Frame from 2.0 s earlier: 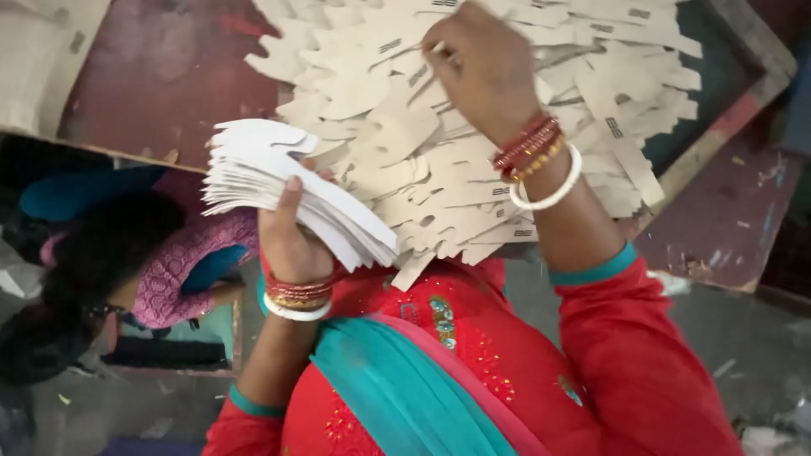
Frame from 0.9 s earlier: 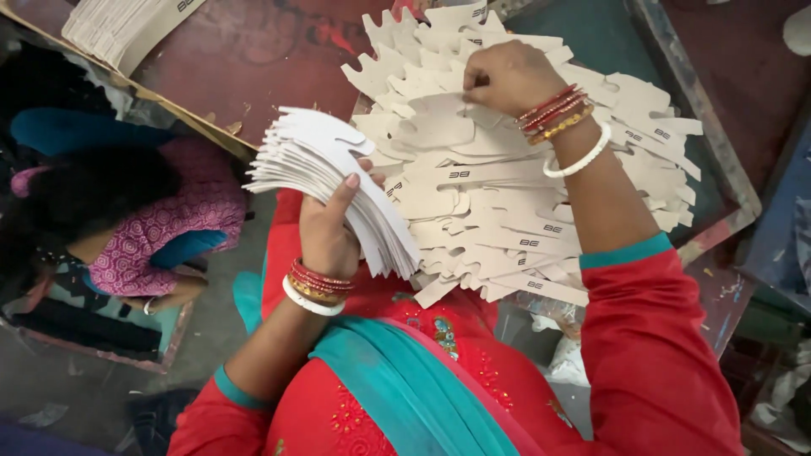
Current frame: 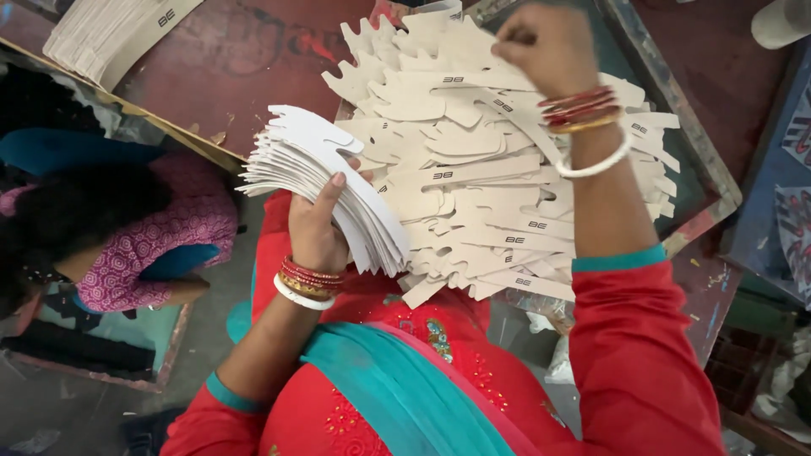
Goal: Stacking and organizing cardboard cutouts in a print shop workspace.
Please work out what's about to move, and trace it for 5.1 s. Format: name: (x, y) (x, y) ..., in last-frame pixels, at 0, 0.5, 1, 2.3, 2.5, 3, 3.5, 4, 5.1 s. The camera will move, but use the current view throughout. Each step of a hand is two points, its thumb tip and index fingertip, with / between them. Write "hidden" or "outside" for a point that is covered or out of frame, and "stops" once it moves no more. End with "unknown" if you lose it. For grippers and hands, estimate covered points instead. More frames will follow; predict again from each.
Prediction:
thick stack of cardboard cutouts: (326, 180) (323, 179) (312, 177) (336, 176) (330, 179) (326, 181) (331, 170) (338, 167) (241, 165)
single cardboard cutout: hidden hidden hidden (484, 130) (488, 131) (478, 107) (464, 62) (464, 46) hidden
left hand: (338, 177)/(339, 156) (342, 181)/(337, 156) (327, 178)/(329, 155) (356, 184)/(356, 162) (346, 180)/(345, 157) (344, 183)/(344, 156) (351, 175)/(349, 150) (358, 177)/(356, 154) (282, 182)/(264, 154)
right hand: (494, 48)/(501, 40) (445, 58)/(445, 47) (461, 38)/(462, 33) (502, 109)/(507, 97) (506, 120)/(517, 106) (505, 100)/(503, 85) (482, 68)/(492, 49) (431, 107)/(439, 98) (288, 117)/(288, 106)

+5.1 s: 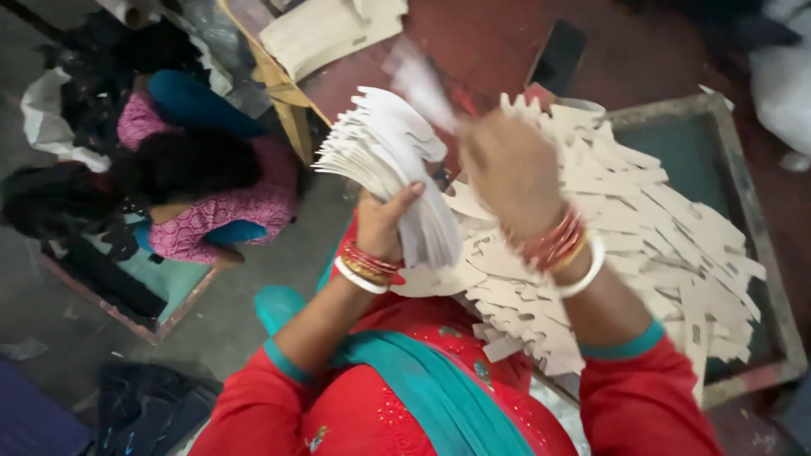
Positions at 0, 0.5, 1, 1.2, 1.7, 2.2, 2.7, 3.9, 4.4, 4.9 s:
thick stack of cardboard cutouts: (393, 165) (323, 161) (355, 171) (362, 151) (352, 98) (355, 93) (357, 110) (363, 105) (369, 98) (373, 108)
left hand: (421, 191)/(412, 164) (410, 180)/(392, 151) (413, 186)/(423, 177) (409, 184)/(424, 152) (433, 168)/(414, 73) (402, 108)/(406, 69) (411, 122)/(396, 73) (416, 127)/(411, 77) (409, 126)/(413, 67) (442, 121)/(429, 90)
right hand: (465, 143)/(469, 135) (438, 183)/(427, 142) (440, 219)/(427, 126) (452, 191)/(440, 108) (449, 121)/(430, 43) (440, 121)/(435, 57) (430, 134)/(438, 48) (441, 134)/(436, 52) (455, 123)/(460, 48) (447, 119)/(448, 67)

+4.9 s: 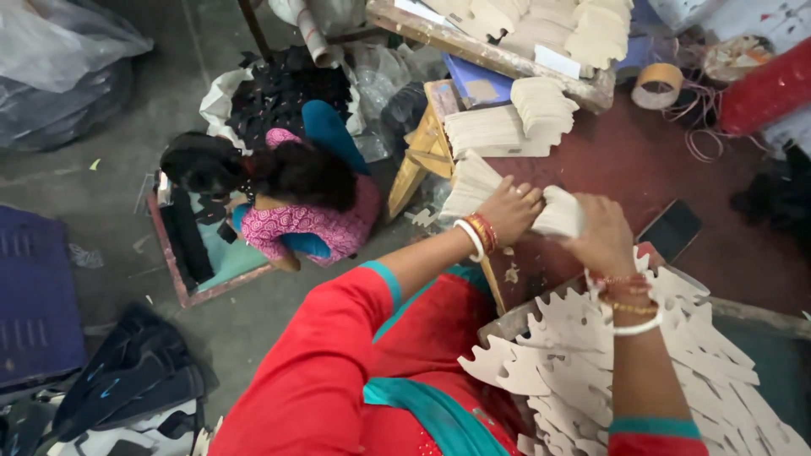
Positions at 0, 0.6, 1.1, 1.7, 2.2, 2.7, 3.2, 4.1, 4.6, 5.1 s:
thick stack of cardboard cutouts: (513, 203) (550, 203) (566, 206) (545, 170) (539, 190) (617, 242) stops
thin stack of cardboard cutouts: hidden hidden hidden hidden hidden hidden hidden (531, 303) (519, 282) (490, 263)
left hand: (538, 232)/(538, 202) (499, 213)/(516, 168) (502, 215)/(517, 167) (494, 187)/(482, 147) (512, 194)/(502, 149) (522, 224)/(518, 181) (546, 347)/(543, 356) (537, 306)/(543, 339) (519, 276)/(521, 298) (489, 257)/(494, 282)
right hand: (547, 234)/(568, 193) (576, 240)/(589, 206) (564, 237)/(584, 192) (619, 166)/(663, 123) (698, 387)/(726, 348) (705, 440)/(708, 437) (639, 410)/(645, 413) (670, 378)/(677, 380) (616, 387)/(616, 381) (634, 369)/(638, 357)

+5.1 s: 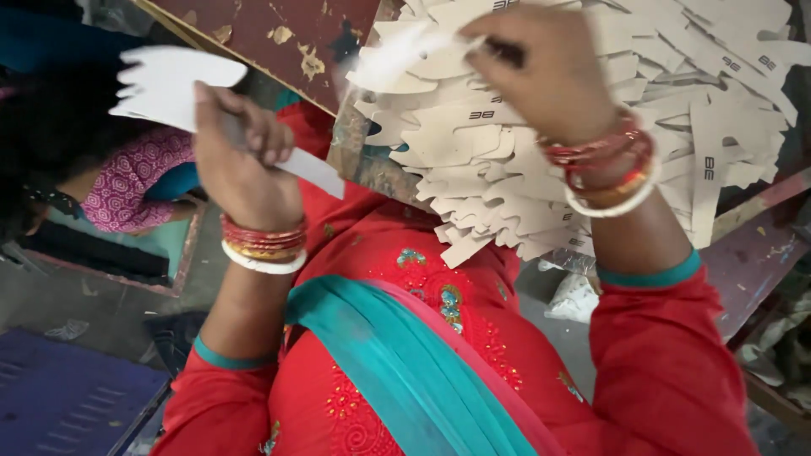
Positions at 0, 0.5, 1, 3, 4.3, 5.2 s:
thin stack of cardboard cutouts: (203, 104) (301, 89) (335, 102) (293, 102) (323, 94) (328, 109)
left hand: (192, 98)/(238, 118) (321, 95)/(344, 130) (327, 96)/(363, 117) (282, 85)/(305, 122) (335, 101)/(358, 121) (335, 105)/(349, 128)
right hand: (474, 60)/(470, 39) (472, 121)/(473, 96) (517, 80)/(519, 68) outside (462, 36)/(472, 22) (505, 53)/(508, 34)

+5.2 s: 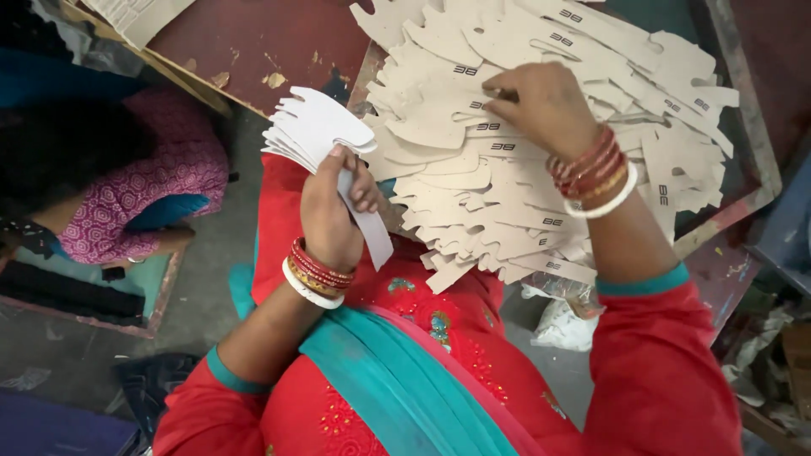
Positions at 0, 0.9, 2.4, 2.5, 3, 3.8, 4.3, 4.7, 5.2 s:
thin stack of cardboard cutouts: (329, 152) (350, 155) (340, 102) (310, 103) (302, 113) (305, 125) (361, 121) (293, 111) (291, 124)
left hand: (335, 148)/(348, 169) (362, 142)/(397, 163) (380, 152)/(391, 147) (345, 136)/(354, 133) (311, 115)/(335, 113) (336, 136)/(349, 128) (382, 168)/(399, 181) (306, 129)/(324, 114) (296, 130)/(315, 115)
right hand: (488, 106)/(490, 91) (509, 90)/(509, 64) (486, 68)/(466, 34) (496, 61)/(492, 46) (487, 100)/(490, 75) (491, 145)/(487, 120) (422, 150)/(419, 128) outside (566, 32)/(581, 17)

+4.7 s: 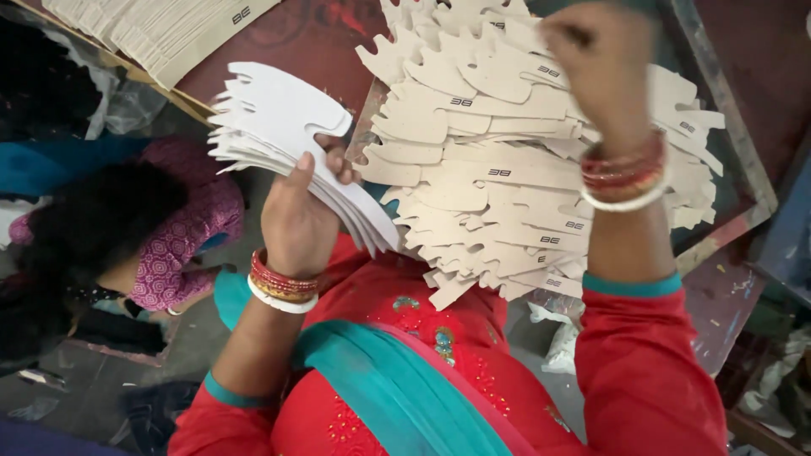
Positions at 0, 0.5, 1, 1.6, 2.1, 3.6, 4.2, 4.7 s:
thin stack of cardboard cutouts: (298, 142) (295, 154) (314, 152) (342, 146) (313, 151) (307, 154) (306, 158) (302, 161)
left hand: (309, 158)/(326, 144) (300, 159)/(318, 146) (329, 162)/(347, 152) (358, 157)/(378, 154) (331, 165)/(339, 148) (323, 158)/(330, 138) (326, 165)/(331, 145) (319, 167)/(326, 148)
right hand: (541, 40)/(544, 36) (547, 68)/(560, 54) (483, 67)/(489, 48) (437, 120)/(423, 116) (458, 106)/(460, 97) (497, 82)/(501, 65) (505, 68)/(513, 58) (466, 106)/(470, 90)

